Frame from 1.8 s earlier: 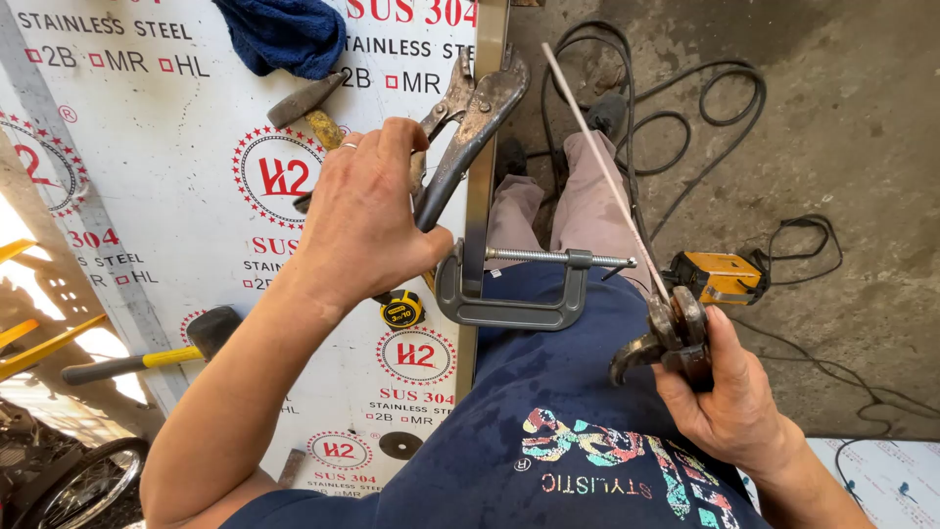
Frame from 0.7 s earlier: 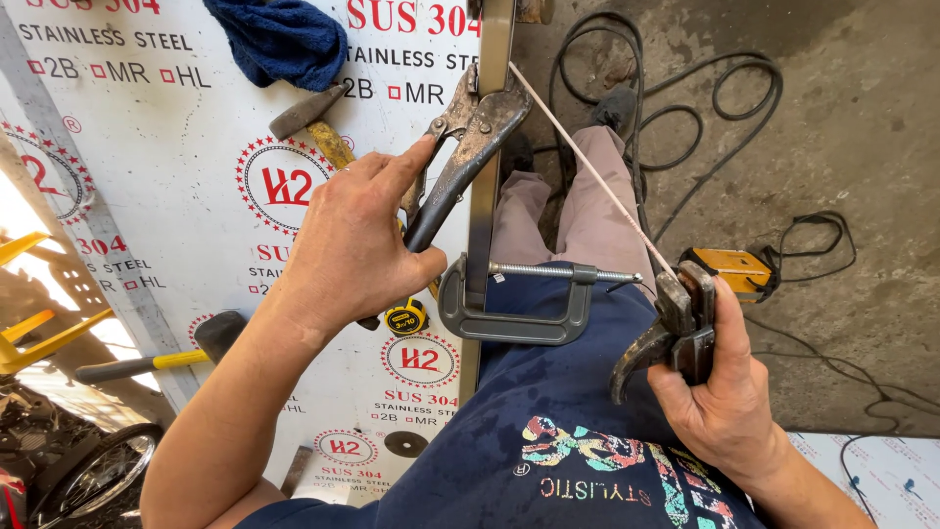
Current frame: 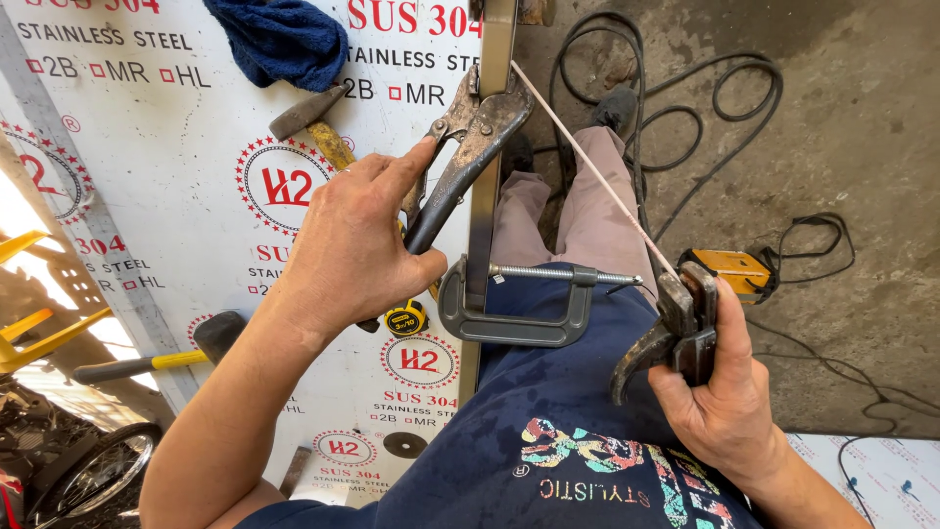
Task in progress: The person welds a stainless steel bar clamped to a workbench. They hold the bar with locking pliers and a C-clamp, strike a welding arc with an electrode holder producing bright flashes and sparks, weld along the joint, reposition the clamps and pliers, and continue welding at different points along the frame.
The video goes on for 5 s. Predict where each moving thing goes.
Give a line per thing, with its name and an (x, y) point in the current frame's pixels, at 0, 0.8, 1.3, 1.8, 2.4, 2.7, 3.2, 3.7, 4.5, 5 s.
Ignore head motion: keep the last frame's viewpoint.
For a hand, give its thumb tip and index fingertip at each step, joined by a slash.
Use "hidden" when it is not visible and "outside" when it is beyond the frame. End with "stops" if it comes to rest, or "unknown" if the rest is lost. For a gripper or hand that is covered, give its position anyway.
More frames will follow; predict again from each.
locking pliers: (461, 151) (459, 151) (459, 151) (456, 154) (454, 153) (456, 159) (448, 194) (450, 193) (446, 212) (448, 213)
electrode holder with welding rod: (684, 326) (684, 326) (682, 325) (688, 329) (690, 330) (694, 334) (690, 348) (680, 345) (663, 350) (663, 351)
left hand: (424, 250)/(425, 137) (420, 252)/(423, 139) (420, 250)/(423, 139) (422, 250)/(425, 146) (416, 245)/(388, 235) (417, 253)/(398, 235) (417, 287)/(394, 274) (424, 288)/(402, 277) (421, 302)/(405, 288) (423, 301)/(407, 288)
right hand: (660, 360)/(729, 285) (659, 361)/(728, 283) (658, 359)/(725, 281) (663, 366)/(735, 290) (663, 361)/(736, 289) (669, 364)/(739, 291) (669, 381)/(729, 309) (666, 378)/(720, 307) (651, 382)/(701, 308) (651, 382)/(699, 310)

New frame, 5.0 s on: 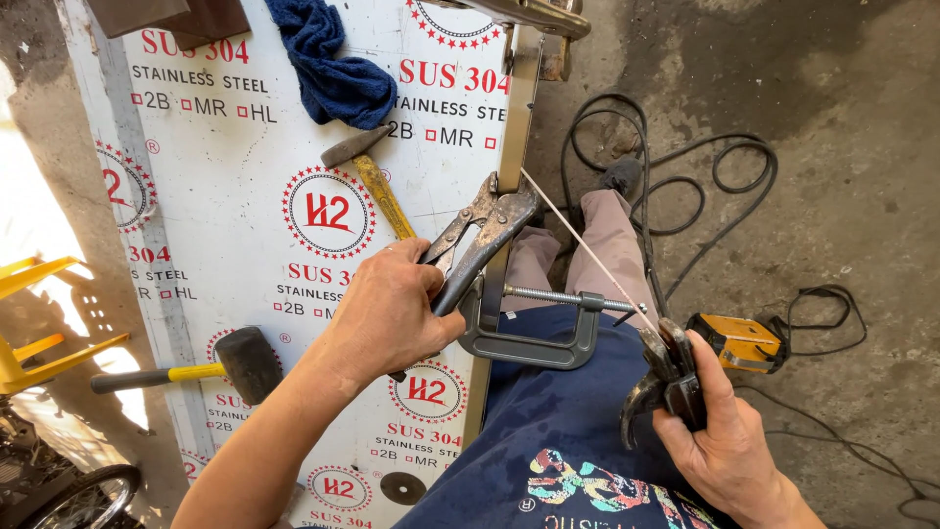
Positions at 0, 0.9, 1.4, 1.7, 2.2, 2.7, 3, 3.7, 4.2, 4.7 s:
locking pliers: (473, 238) (476, 236) (473, 237) (474, 241) (473, 241) (470, 227) (460, 232) (461, 251) stops
electrode holder with welding rod: (671, 378) (671, 381) (670, 381) (671, 382) (680, 384) (689, 379) (691, 374) (676, 389) (660, 383) (653, 383)
left hand: (448, 315)/(433, 304) (449, 314)/(432, 306) (447, 313)/(433, 302) (449, 315)/(434, 306) (450, 317)/(433, 307) (445, 302)/(429, 289) (440, 303)/(425, 285) (436, 326)/(420, 317) stops
right hand: (662, 411)/(701, 335) (662, 416)/(702, 338) (661, 418)/(701, 340) (660, 418)/(703, 342) (668, 419)/(712, 345) (674, 410)/(723, 337) (675, 409)/(719, 337) (667, 423)/(696, 349) (655, 414)/(679, 341) (650, 415)/(673, 340)

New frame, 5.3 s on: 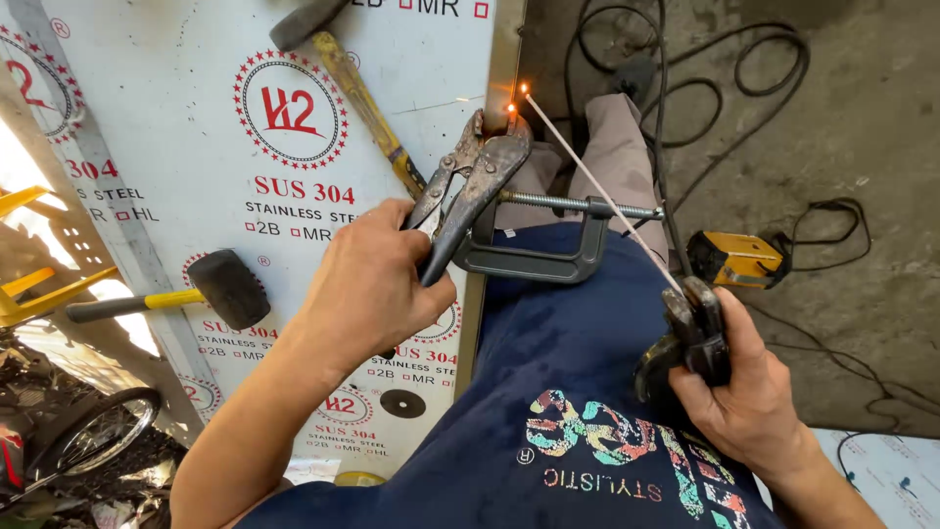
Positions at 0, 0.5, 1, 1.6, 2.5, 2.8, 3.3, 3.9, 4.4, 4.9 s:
locking pliers: (467, 188) (469, 185) (450, 187) (405, 237) stops
electrode holder with welding rod: (693, 335) (697, 337) (724, 333) (733, 346) (751, 322) (782, 328) (915, 380) (891, 365) (920, 346) (928, 334)
blue cloth rag: outside outside outside outside (563, 110) (572, 95) outside (592, 7) (555, 74) (409, 172)
left hand: (440, 276)/(425, 261) (440, 273)/(424, 261) (420, 293)/(397, 278) (359, 151)/(323, 165) (522, 174)/(547, 140) (521, 176)/(542, 141) (565, 1)/outside outside (509, 86)/(538, 61) unknown
right hand: (678, 364)/(726, 295) (682, 368)/(729, 298) (700, 362)/(769, 294) (706, 371)/(784, 304) (715, 347)/(808, 288) (740, 345)/(847, 295) (825, 378)/outside (813, 373)/outside (843, 362)/outside (854, 355)/outside

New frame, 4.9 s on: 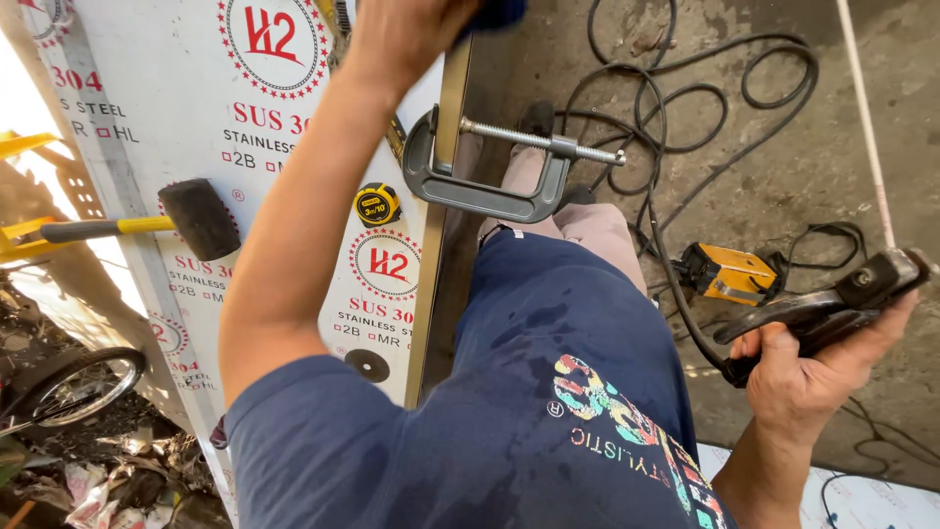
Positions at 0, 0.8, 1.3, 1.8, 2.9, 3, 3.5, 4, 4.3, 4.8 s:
locking pliers: (336, 21) (336, 21) (361, 63) (394, 130) (421, 135) (418, 136) (415, 144) (415, 149) stops
electrode holder with welding rod: (844, 304) (774, 332) (699, 334) (682, 318) (424, 272) (419, 273) (416, 268) (608, 315) (610, 333) (610, 335)
blue cloth rag: (365, 114) (257, 206) stops
right hand: (778, 328)/(902, 298) (734, 353)/(814, 309) (660, 352)/(733, 309) (641, 337)/(717, 291) (398, 267)/(420, 242) (393, 267)/(415, 241) (410, 261)/(412, 240) (552, 298)/(572, 296) (566, 321)/(592, 319) (567, 327)/(606, 318)

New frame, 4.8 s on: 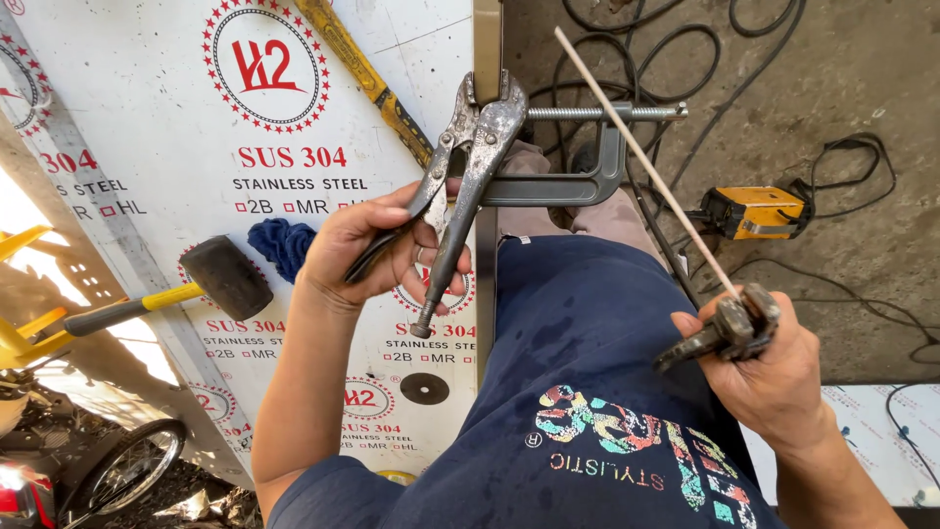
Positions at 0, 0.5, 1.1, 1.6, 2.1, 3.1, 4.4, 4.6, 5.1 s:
locking pliers: (464, 169) (460, 174) (458, 174) (457, 172) (458, 169) (456, 169) (324, 192) (339, 214) (345, 213)
electrode holder with welding rod: (734, 326) (689, 299) (679, 296) (673, 293) (673, 290) (681, 289) (712, 305) (686, 305) (685, 305)
left hand: (399, 213)/(461, 187) (422, 217)/(457, 207) (421, 216)/(449, 213) (422, 215)/(449, 209) (423, 214)/(448, 209) (422, 213)/(449, 208) (369, 264)/(349, 246) (375, 253)/(351, 251) (397, 273)/(365, 262)
right hand: (679, 324)/(725, 308) (654, 313)/(695, 296) (649, 306)/(689, 292) (649, 307)/(683, 285) (652, 307)/(681, 282) (650, 298)/(687, 285) (678, 320)/(713, 301) (666, 334)/(701, 289) (663, 345)/(696, 279)

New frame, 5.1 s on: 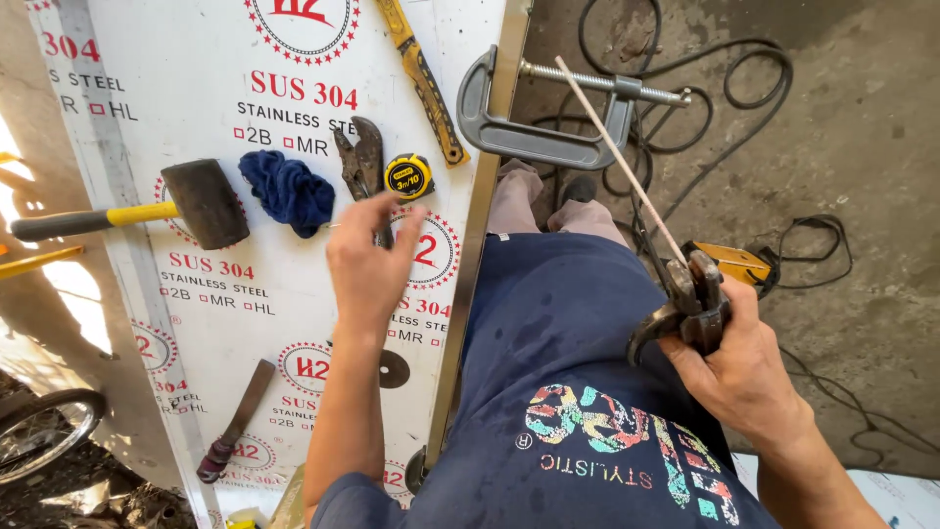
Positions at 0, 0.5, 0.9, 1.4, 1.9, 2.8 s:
electrode holder with welding rod: (693, 301) (670, 298) (661, 304) (657, 297) (654, 294) (728, 275)
blue cloth rag: (288, 191) (288, 191) (288, 191) (288, 191) (288, 191) (307, 83)
left hand: (423, 224)/(392, 210) (619, 323)/(551, 198) (612, 333)/(519, 194) (610, 326)/(521, 194) (612, 324)/(520, 194) (324, 115)/(297, 63)
right hand: (666, 340)/(708, 276) (648, 322)/(687, 284) (643, 327)/(676, 287) (640, 321)/(674, 284) (635, 318)/(671, 281) (684, 284)/(729, 276)

